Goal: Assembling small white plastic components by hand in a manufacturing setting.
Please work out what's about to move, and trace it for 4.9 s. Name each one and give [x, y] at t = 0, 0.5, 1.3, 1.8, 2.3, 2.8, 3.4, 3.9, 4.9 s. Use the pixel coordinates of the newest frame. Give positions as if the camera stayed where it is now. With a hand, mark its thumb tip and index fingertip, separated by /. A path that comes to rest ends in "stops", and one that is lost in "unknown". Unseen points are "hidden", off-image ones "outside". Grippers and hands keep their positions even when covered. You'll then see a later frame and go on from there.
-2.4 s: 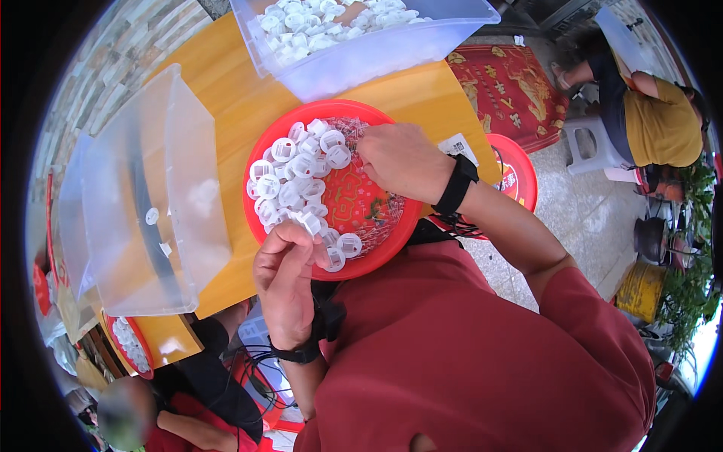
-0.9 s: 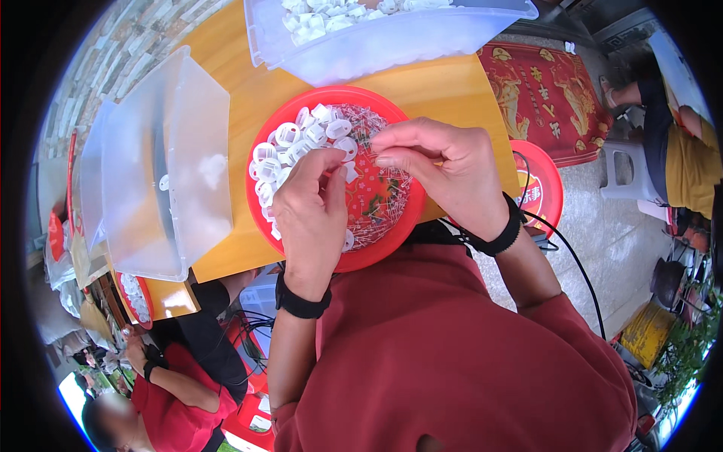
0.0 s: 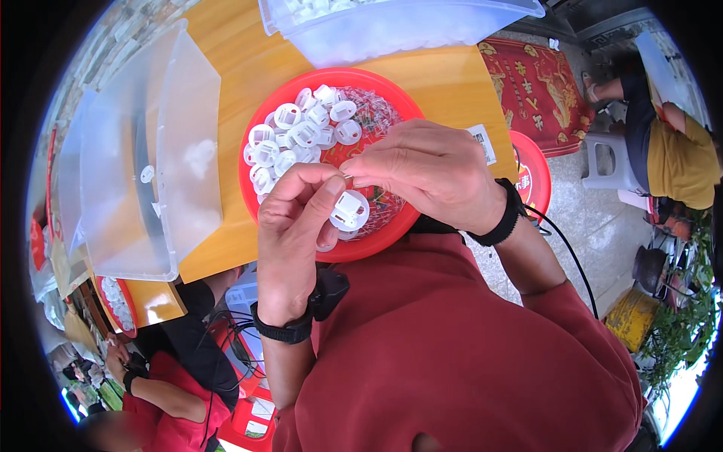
white plastic cap: [349, 210] [331, 190] [308, 163] [306, 167] [304, 171] [294, 174] [297, 178] [296, 179] [303, 182]
small LED with wire legs: [343, 176] [339, 171] [318, 142] [327, 170] [323, 170] [320, 173] [321, 174] [319, 174] hidden
left hand: [333, 180]/[339, 178] [313, 166]/[305, 148] [306, 179]/[295, 161] [303, 184]/[293, 168] [306, 184]/[295, 172] [307, 184]/[284, 178] [311, 188]/[288, 180] [304, 189]/[282, 181] [307, 200]/[281, 184]
right hand: [365, 182]/[357, 167] [351, 173]/[344, 174] [332, 147]/[331, 143] [345, 183]/[354, 173] [346, 183]/[351, 173] [339, 180]/[347, 170] [341, 180]/[350, 174] [340, 186]/[346, 179] [328, 194]/[332, 181]

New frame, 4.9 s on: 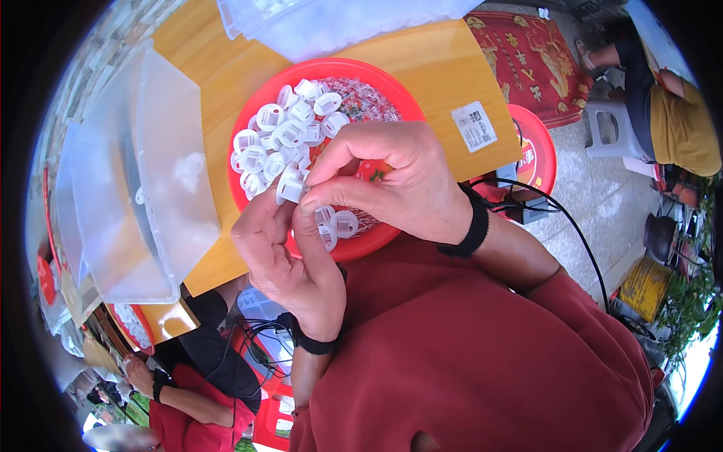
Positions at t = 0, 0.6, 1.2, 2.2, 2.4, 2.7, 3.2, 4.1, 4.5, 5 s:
white plastic cap: [291, 186] [296, 191] [298, 196] [295, 208] [289, 221] [280, 218] hidden hidden hidden hidden
white plastic cap: hidden hidden hidden hidden hidden hidden hidden hidden [289, 167] [281, 190]
left hand: [298, 205]/[269, 192] [294, 208]/[272, 190] [297, 211]/[274, 194] [291, 221]/[267, 204] [285, 228]/[258, 214] [284, 236]/[252, 219] [165, 253]/[149, 241] [301, 196]/[285, 177] [289, 182]/[281, 158] [266, 200]/[272, 177]
right hand: [318, 197]/[321, 184] [317, 215]/[290, 174] [320, 220]/[293, 180] [319, 231]/[289, 198] [311, 240]/[280, 210] [322, 225]/[310, 184] [359, 130]/[364, 127] [341, 123]/[331, 113] [309, 172]/[302, 152] [352, 132]/[358, 130]

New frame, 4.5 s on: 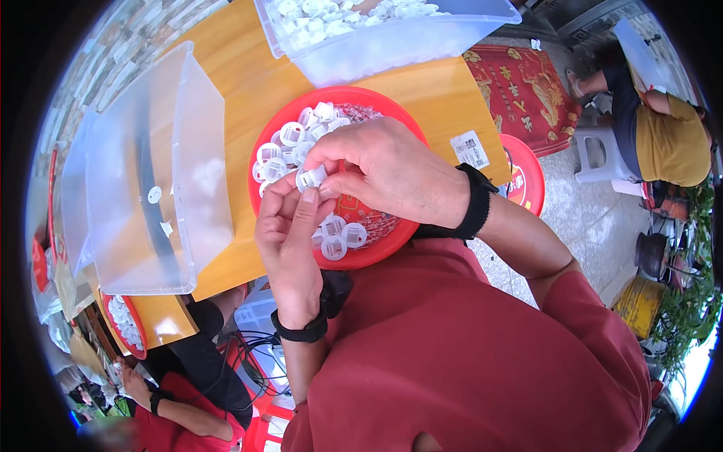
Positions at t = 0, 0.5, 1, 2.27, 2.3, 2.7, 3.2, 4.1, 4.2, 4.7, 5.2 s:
white plastic cap: [311, 177] [299, 199] [329, 207] [318, 202] [318, 200] [315, 197] [303, 196] [313, 189] [315, 188] [321, 195] [324, 187]
small LED with wire legs: hidden hidden [314, 176] [328, 176] [328, 176] [326, 170] [317, 183] [327, 185] [329, 184] [336, 190] [338, 181]
left hand: [309, 191]/[302, 170] [285, 206]/[291, 187] [313, 196]/[328, 188] [324, 207]/[318, 187] [326, 206]/[318, 183] [313, 208]/[309, 173] [305, 211]/[293, 170] [313, 203]/[300, 172] [316, 204]/[304, 173] [324, 210]/[311, 183] [327, 202]/[314, 178]
right hand: [328, 183]/[324, 165] [362, 155]/[367, 152] [325, 179]/[320, 177] [339, 167]/[339, 165] [340, 167]/[339, 166] [338, 163]/[335, 162] [333, 176]/[330, 170] [345, 185]/[342, 176] [347, 186]/[344, 177] [350, 191]/[351, 182] [356, 181]/[356, 175]

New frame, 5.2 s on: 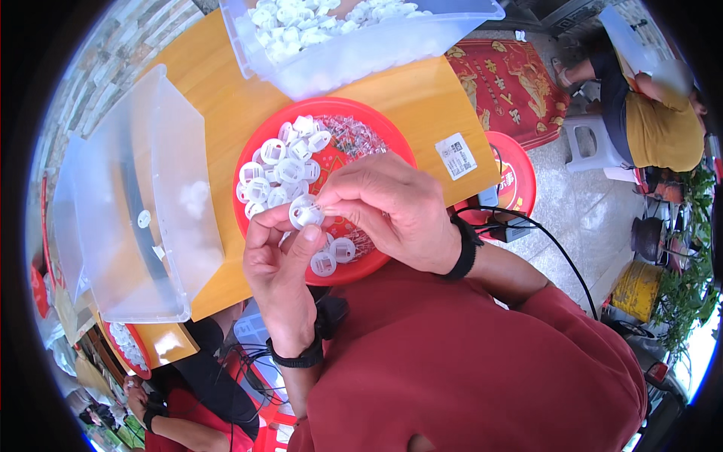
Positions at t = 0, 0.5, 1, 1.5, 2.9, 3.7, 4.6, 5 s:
white plastic cap: [306, 212] [306, 204] [301, 204] [307, 205] [322, 208] [312, 212] [316, 225] [307, 235]
left hand: [311, 227]/[297, 204] [319, 218]/[295, 203] [312, 215]/[292, 201] [314, 218]/[298, 200] [322, 228]/[303, 201] [306, 226]/[291, 206] [307, 233]/[290, 216] [302, 240]/[287, 225]
right hand: [334, 206]/[334, 201] [334, 206]/[333, 194] [333, 208]/[334, 199] [330, 211]/[330, 202] [343, 241]/[329, 198] [335, 232]/[314, 194] [336, 253]/[314, 213] [328, 258]/[305, 222]

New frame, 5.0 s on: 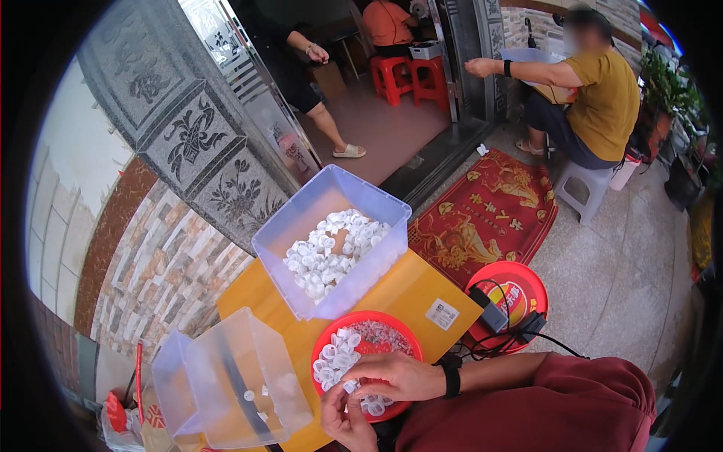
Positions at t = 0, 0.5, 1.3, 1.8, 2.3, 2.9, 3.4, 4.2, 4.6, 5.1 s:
left hand: [351, 391]/[340, 384] [345, 401]/[332, 391] [263, 420]/[255, 418] [267, 415]/[260, 415] [269, 416]/[262, 416] [264, 445]/[252, 436] [239, 418]/[230, 414] [211, 404]/[204, 406] outside [332, 391]/[335, 385]
right hand: [360, 395]/[344, 379] [348, 402]/[331, 384] [360, 378]/[355, 369] [360, 384]/[355, 377] [360, 391]/[357, 385] [363, 402]/[360, 396] [369, 398]/[368, 393] [364, 401]/[363, 397] [388, 330]/[388, 325] [385, 339]/[390, 337]

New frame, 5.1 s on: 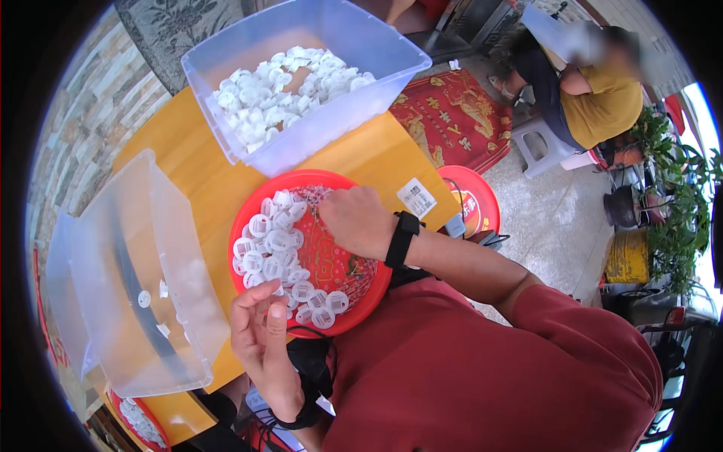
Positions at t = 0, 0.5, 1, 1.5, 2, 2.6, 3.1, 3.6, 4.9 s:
white plastic cap: hidden hidden hidden hidden hidden [298, 271] [317, 286] [300, 285] [268, 298]
small LED with wire legs: hidden hidden hidden [330, 293] [332, 253] [335, 250] [310, 275] [298, 274] [280, 286]
left hand: [272, 301]/[271, 288] [290, 275]/[286, 259] [279, 277]/[284, 273] [329, 293]/[337, 299] [301, 290]/[290, 281] [298, 286]/[294, 279] [309, 304]/[308, 291] [296, 299]/[292, 290] [266, 317]/[265, 307]
right hand: [330, 221]/[337, 220] [308, 270]/[315, 261] [304, 280]/[298, 265] [345, 291]/[342, 285] [341, 247]/[342, 243] [345, 244]/[344, 243] [317, 268]/[313, 274] [308, 277]/[305, 275] [295, 293]/[291, 285]

